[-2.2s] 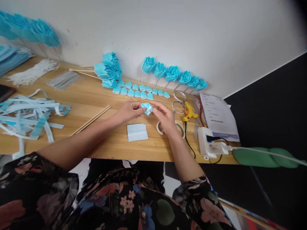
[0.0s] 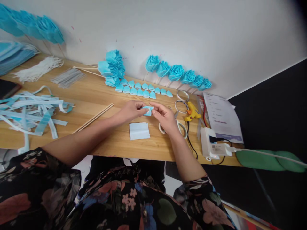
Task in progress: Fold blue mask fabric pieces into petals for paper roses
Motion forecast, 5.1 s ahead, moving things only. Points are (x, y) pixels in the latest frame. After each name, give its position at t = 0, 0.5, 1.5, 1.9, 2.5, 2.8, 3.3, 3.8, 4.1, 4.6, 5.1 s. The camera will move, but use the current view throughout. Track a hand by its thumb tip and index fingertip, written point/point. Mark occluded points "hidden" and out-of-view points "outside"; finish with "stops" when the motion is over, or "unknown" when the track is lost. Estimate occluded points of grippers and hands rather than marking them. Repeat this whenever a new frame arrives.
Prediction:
right hand: (152, 110)/(149, 104) (155, 107)/(154, 102) (154, 108)/(151, 103) (154, 106)/(152, 111) (152, 109)/(152, 111) (151, 109)/(152, 112) (151, 110)/(152, 112) (150, 110)/(150, 112) (153, 108)/(153, 113) stops

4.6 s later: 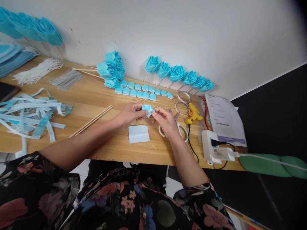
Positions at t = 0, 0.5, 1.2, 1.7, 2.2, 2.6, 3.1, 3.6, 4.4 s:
right hand: (151, 112)/(151, 115) (154, 110)/(153, 115) (181, 110)/(177, 110) (174, 111)/(172, 112) (163, 115)/(159, 114) (157, 115)/(153, 113) (152, 118)/(148, 113) (154, 115)/(153, 104) (155, 114)/(153, 105)

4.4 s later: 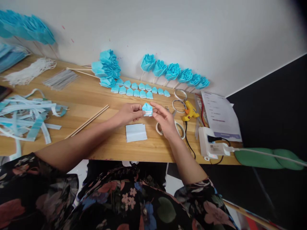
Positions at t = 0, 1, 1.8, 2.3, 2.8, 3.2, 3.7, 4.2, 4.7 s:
right hand: (152, 113)/(149, 103) (170, 109)/(168, 109) (157, 108)/(153, 108) (155, 112)/(151, 111) (153, 113)/(149, 112) (151, 114)/(147, 112) (155, 110)/(151, 101) (149, 113)/(150, 100) (150, 113)/(150, 102)

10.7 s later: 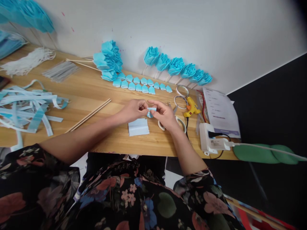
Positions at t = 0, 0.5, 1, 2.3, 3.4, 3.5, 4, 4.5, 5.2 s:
folded blue mask fabric petal: (151, 112) (150, 111) (150, 112) (151, 112) (150, 110) (150, 109) (152, 107) (152, 107) (151, 105)

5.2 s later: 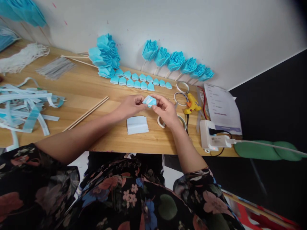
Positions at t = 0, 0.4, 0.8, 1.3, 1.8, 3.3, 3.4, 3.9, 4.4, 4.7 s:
folded blue mask fabric petal: (150, 102) (150, 103) (150, 103) (149, 103) (150, 106) (150, 111) stops
right hand: (151, 106)/(149, 95) (149, 108)/(146, 98) (151, 108)/(147, 97) (149, 109)/(147, 99) (152, 108)/(149, 97) (149, 110)/(145, 100) (149, 110)/(146, 100) (151, 108)/(148, 97) (148, 110)/(145, 100) (150, 110)/(146, 100)

